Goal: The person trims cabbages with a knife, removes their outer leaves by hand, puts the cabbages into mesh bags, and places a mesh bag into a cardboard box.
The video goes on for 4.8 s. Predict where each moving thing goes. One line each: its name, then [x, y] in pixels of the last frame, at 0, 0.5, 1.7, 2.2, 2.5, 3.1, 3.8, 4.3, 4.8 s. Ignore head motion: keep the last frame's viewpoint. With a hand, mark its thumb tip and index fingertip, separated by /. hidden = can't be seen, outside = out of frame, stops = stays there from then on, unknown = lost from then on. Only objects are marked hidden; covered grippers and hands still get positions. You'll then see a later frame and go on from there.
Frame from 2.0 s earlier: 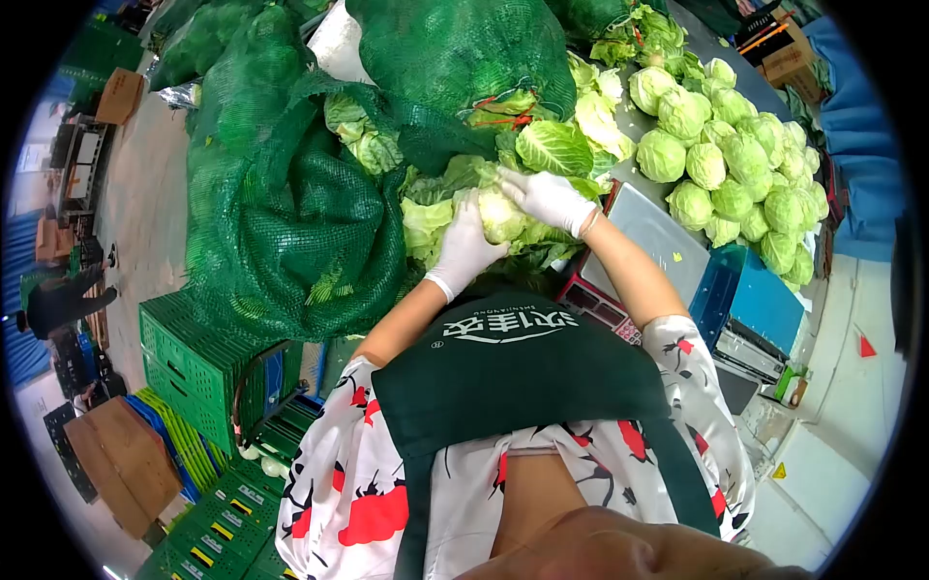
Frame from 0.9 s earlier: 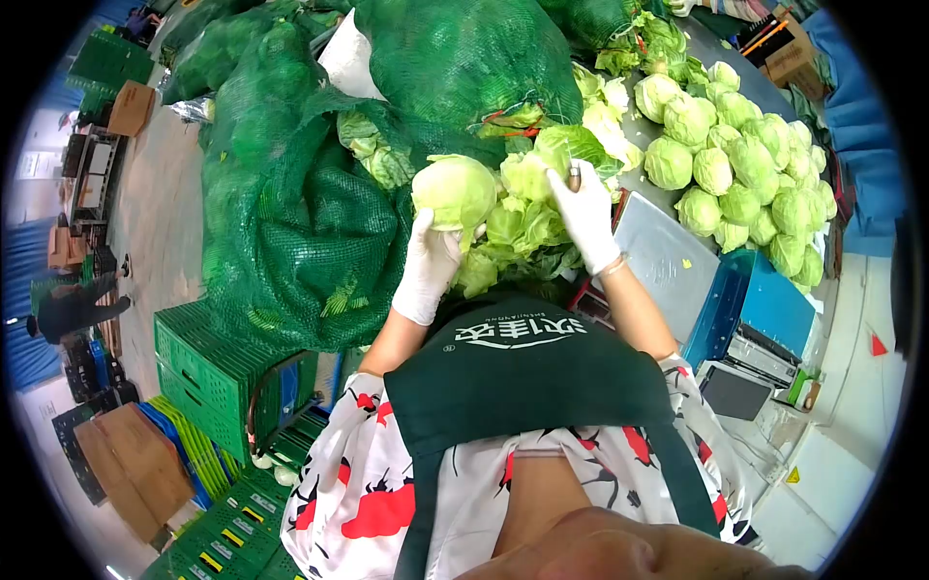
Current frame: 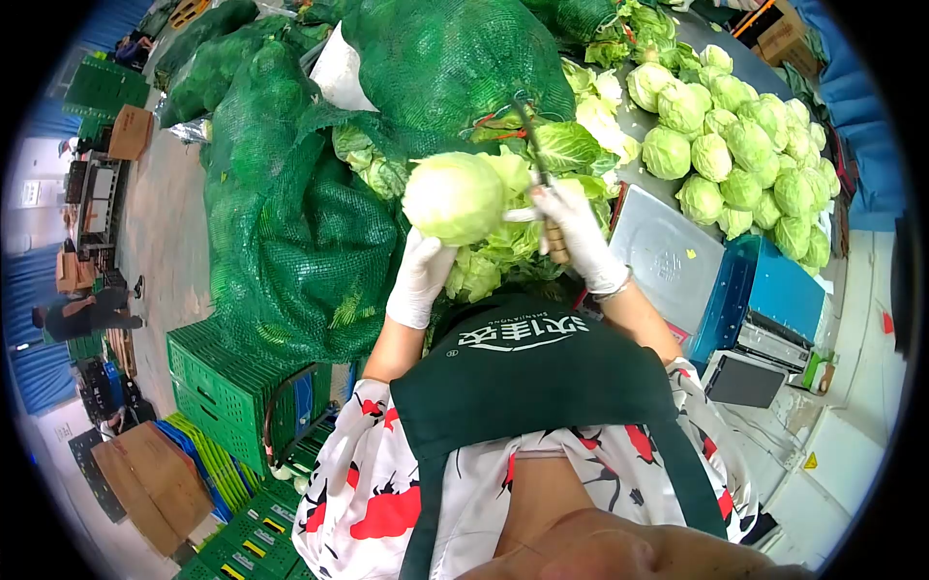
pale green cabbage: [454, 199] [479, 220] [488, 230] [569, 198] [761, 142] [789, 145] [746, 140] stops
pale green cabbage: hidden hidden hidden hidden hidden hidden hidden [359, 134] [471, 202]
knife with wooden handle: [539, 171] [537, 190] [563, 180] [617, 204] hidden hidden hidden hidden [539, 211]
open green mesh bag: [316, 246] [316, 246] [316, 246] [316, 246] [316, 246] [335, 233] [348, 199] [332, 221] [316, 227]
left hand: [441, 238]/[447, 181] [445, 246]/[475, 195] [464, 230]/[477, 194] [497, 202]/[520, 184] [426, 168]/[427, 153] [347, 144]/[328, 146] [366, 148]/[349, 119] [367, 150]/[353, 120] [445, 182]/[475, 179]
right hand: [532, 187]/[522, 186] [526, 211]/[532, 197] [547, 187]/[540, 170] [616, 193]/[595, 194] [785, 142]/[785, 151] [799, 124]/[807, 142] [761, 130]/[759, 132] [734, 171]/[728, 175] [538, 226]/[537, 205]

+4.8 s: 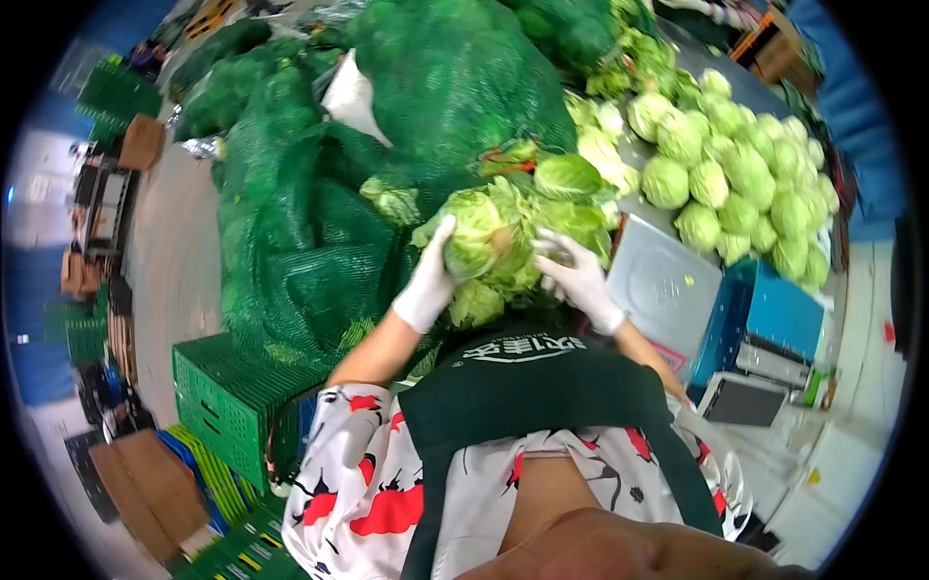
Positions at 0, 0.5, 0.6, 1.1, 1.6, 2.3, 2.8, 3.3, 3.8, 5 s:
pale green cabbage: [476, 235] [507, 253] [508, 251] [509, 225] [515, 227] [488, 241] [465, 238] [514, 256] [531, 255] [520, 248]
knife with wooden handle: [540, 244] [561, 231] [557, 240] [550, 253] [551, 237] [551, 251] [550, 252] hidden hidden [585, 222]
left hand: [452, 215]/[481, 212] [498, 257]/[487, 235] [500, 260]/[478, 233] [530, 246]/[472, 207] [535, 249]/[482, 213] [486, 259]/[451, 230] [446, 238]/[458, 231] [504, 263]/[496, 221] [526, 253]/[516, 223] [523, 285]/[492, 207]
right hand: [539, 257]/[539, 238] [551, 250]/[549, 242] [548, 245]/[544, 235] [549, 268]/[558, 262] [552, 263]/[559, 255] [548, 277]/[553, 283] [548, 275]/[557, 283] [577, 242]/[567, 229] [562, 230]/[563, 214] [575, 228]/[582, 223]

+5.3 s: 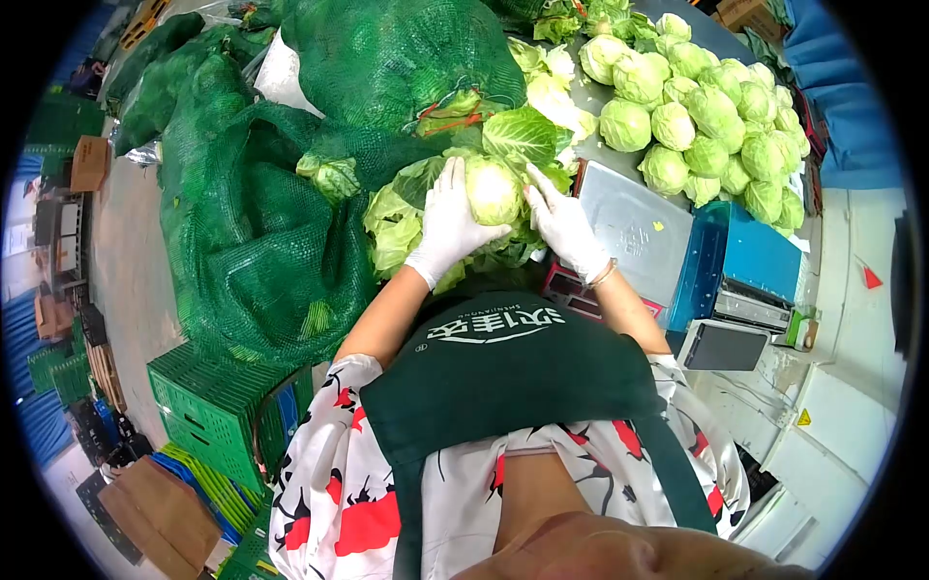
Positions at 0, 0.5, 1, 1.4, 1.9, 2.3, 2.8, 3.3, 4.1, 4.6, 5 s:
pale green cabbage: [488, 193] [481, 198] [484, 202] [468, 207] [454, 213] [484, 197] [496, 208] [449, 207] stops
knife with wooden handle: hidden hidden hidden [493, 160] [515, 152] [501, 185] hidden hidden [489, 184] [487, 191] [513, 169]
left hand: [501, 230]/[454, 159] [488, 237]/[439, 169] [491, 241]/[442, 176] [477, 245]/[426, 186] [459, 254]/[409, 194] [495, 231]/[457, 160] [507, 247]/[472, 180] [461, 234]/[419, 191] [470, 230]/[419, 181] stops
right hand: [528, 192]/[530, 172] [532, 164]/[532, 143] [506, 162]/[505, 150] [489, 178]/[503, 164] [517, 176]/[530, 169] [511, 206]/[523, 178] [528, 191]/[536, 176] [546, 181]/[558, 157] [510, 209]/[519, 158] [498, 212]/[496, 175] [500, 203]/[523, 160]

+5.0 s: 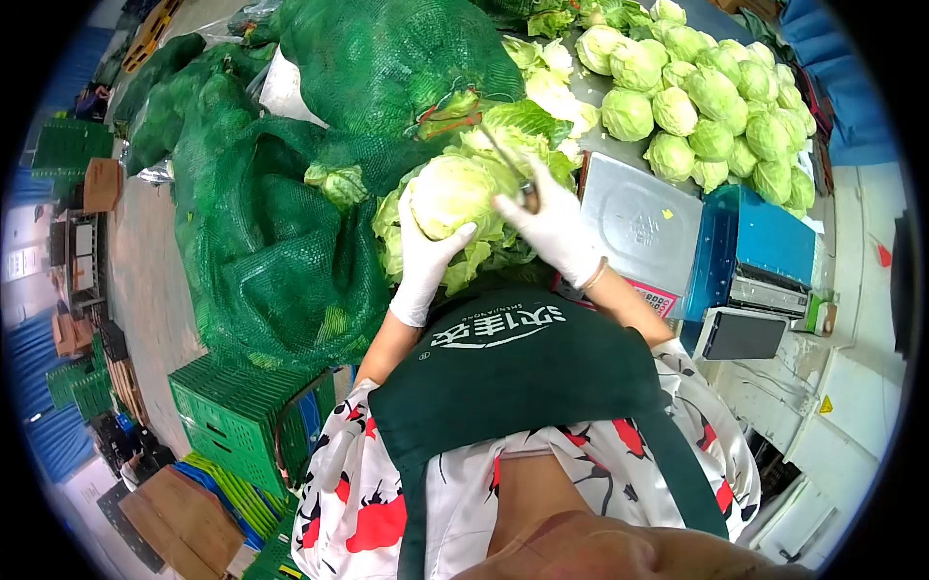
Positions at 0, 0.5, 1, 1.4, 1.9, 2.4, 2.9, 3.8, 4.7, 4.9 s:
pale green cabbage: [453, 199] [463, 208] [474, 200] [454, 227] [472, 199] [486, 192] [468, 201] [490, 214] [432, 209] [446, 207]
knife with wooden handle: [511, 164] [525, 175] [520, 154] [509, 175] [503, 179] [498, 181] [502, 172] [511, 157] [501, 129] [448, 191]
left hand: [474, 227]/[424, 179] [476, 242]/[427, 189] [477, 247]/[402, 151] [430, 221]/[445, 204] [496, 232]/[439, 166] [505, 218]/[464, 161] [491, 213]/[424, 183] [495, 247]/[478, 175] [452, 241]/[405, 191] [468, 242]/[411, 180]
right hand: [500, 198]/[521, 154] [514, 175]/[525, 170] [520, 171]/[504, 179] [489, 206]/[494, 185] [536, 165]/[543, 146] [507, 201]/[517, 169] [531, 164]/[536, 135] [497, 175]/[521, 145] [508, 154]/[521, 145] [471, 208]/[475, 166]

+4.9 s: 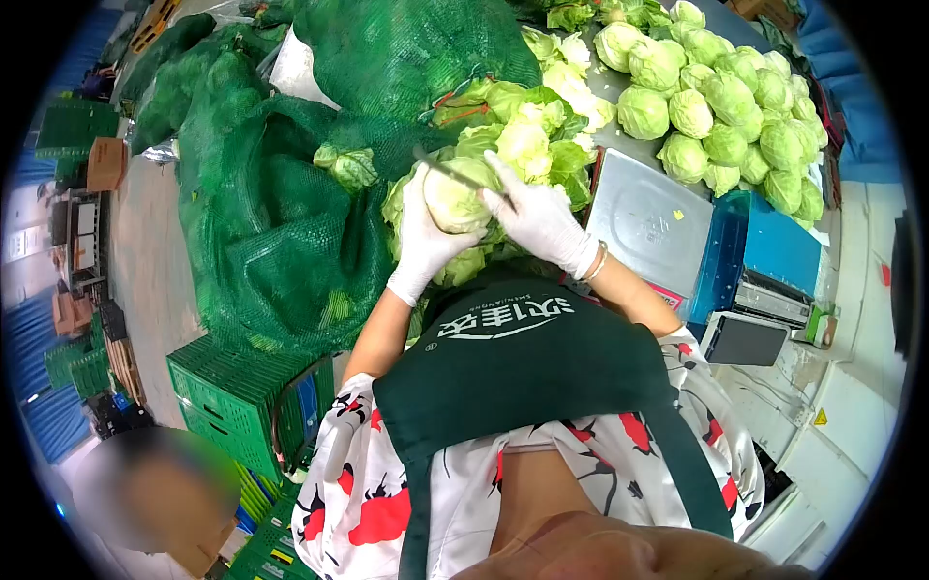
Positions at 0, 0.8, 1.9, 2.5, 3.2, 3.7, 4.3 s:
pale green cabbage: [460, 194] [449, 198] [437, 198] [405, 188] [587, 129] [714, 62] [647, 66]
knife with wooden handle: [464, 178] hidden [513, 168] [532, 163] [627, 177] [745, 75] [667, 24]
left hand: [481, 231]/[426, 166] [474, 232]/[412, 174] [440, 230]/[431, 182] [355, 203]/[431, 168] [480, 195]/[471, 158] [437, 172]/[420, 141] [358, 154]/[346, 147]
right hand: [487, 197]/[493, 155] [528, 158]/[535, 142] [487, 196]/[502, 154] [508, 184]/[521, 146] [632, 140]/[609, 141] [712, 65]/[734, 70] [653, 40]/[674, 26]

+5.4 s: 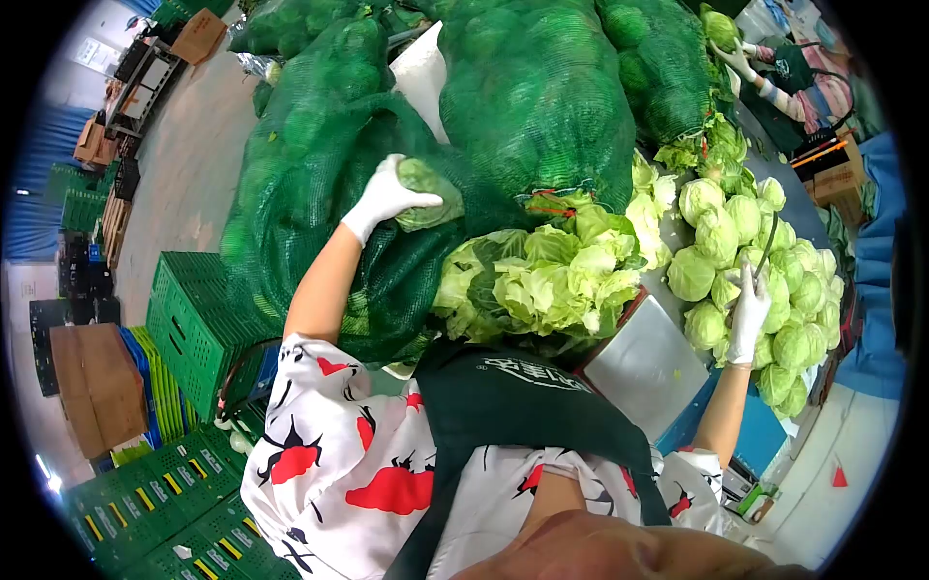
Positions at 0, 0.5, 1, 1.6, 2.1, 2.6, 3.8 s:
leafy green cabbage: [425, 196] [505, 254] [539, 275] [545, 287] [553, 291] [520, 294] [526, 271]
knife with wooden handle: [765, 251] [562, 262] [578, 268] [571, 297] [578, 289] [586, 280] [553, 267]
left hand: [436, 202]/[401, 156] [499, 285]/[492, 207] [543, 315]/[528, 242] [549, 320]/[528, 249] [554, 318]/[536, 252] [527, 291]/[498, 256] [540, 290]/[512, 246]
right hand: [745, 268]/[740, 261] [547, 268]/[537, 250] [557, 292]/[570, 270] [573, 329]/[581, 329] [580, 322]/[585, 311] [565, 307]/[572, 314] [555, 295]/[573, 268]

